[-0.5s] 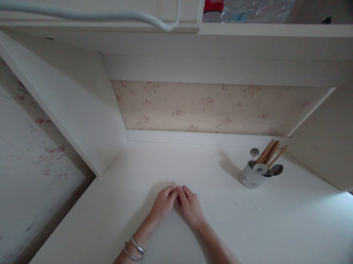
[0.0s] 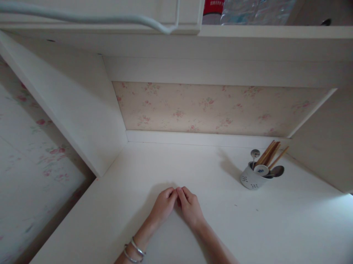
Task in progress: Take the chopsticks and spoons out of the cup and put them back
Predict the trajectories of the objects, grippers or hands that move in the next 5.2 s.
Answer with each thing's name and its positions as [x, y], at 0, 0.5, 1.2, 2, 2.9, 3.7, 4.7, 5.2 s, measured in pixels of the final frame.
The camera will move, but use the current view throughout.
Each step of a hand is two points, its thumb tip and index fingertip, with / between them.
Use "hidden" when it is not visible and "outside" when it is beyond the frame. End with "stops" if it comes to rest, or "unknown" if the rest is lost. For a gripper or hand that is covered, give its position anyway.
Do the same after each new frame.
perforated metal utensil cup: [252, 178] [252, 178] [252, 178] [252, 178] [254, 180] hidden [178, 221] [172, 235]
bunch of wooden chopsticks and spoons: [268, 158] [268, 158] [268, 158] [268, 158] [269, 158] hidden [157, 183] [153, 190]
white ceramic spoon: [261, 170] [261, 170] [261, 170] [261, 170] [262, 170] hidden [162, 190] [149, 184]
left hand: [178, 189]/[177, 200] [178, 189]/[178, 200] [177, 189]/[178, 200] [178, 189]/[177, 200] [179, 189]/[174, 200] [181, 190]/[175, 201] [155, 174]/[167, 179] [154, 174]/[156, 178]
right hand: [178, 188]/[177, 200] [178, 189]/[177, 201] [178, 189]/[177, 200] [177, 188]/[177, 200] [269, 190]/[258, 185] unknown

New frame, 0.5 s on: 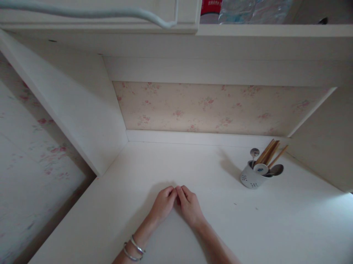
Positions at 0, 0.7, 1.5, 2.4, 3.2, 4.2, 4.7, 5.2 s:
perforated metal utensil cup: [252, 177] [252, 177] [252, 177] [254, 178] hidden [178, 219] [172, 232] [170, 222]
bunch of wooden chopsticks and spoons: [268, 157] [268, 157] [268, 157] [268, 157] hidden [158, 181] [153, 187] [138, 171]
white ceramic spoon: [261, 169] [261, 169] [261, 169] [262, 169] hidden [162, 188] [149, 182] hidden
left hand: [178, 187]/[177, 198] [177, 188]/[177, 198] [177, 187]/[177, 198] [179, 188]/[174, 199] [180, 189]/[175, 199] [155, 172]/[167, 178] [154, 173]/[156, 176] [149, 157]/[145, 153]
right hand: [178, 187]/[177, 199] [177, 187]/[176, 198] [176, 187]/[176, 198] [268, 188]/[258, 184] unknown

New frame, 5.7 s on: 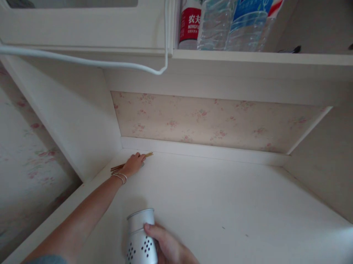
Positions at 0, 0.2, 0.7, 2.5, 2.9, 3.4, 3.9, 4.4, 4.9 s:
perforated metal utensil cup: [142, 238] [142, 239] [140, 243] [169, 210] [243, 185] [167, 159] [165, 157] stops
left hand: [144, 159]/[144, 158] [139, 156]/[139, 156] [128, 156]/[124, 155] [143, 185]/[144, 183] [155, 203]/[155, 202] [151, 210]/[152, 209] [153, 209]/[154, 210] stops
right hand: [149, 226]/[137, 225] [147, 227]/[136, 226] [145, 228]/[135, 227] [171, 212]/[170, 198] [231, 182]/[241, 179] [164, 164]/[173, 155] unknown

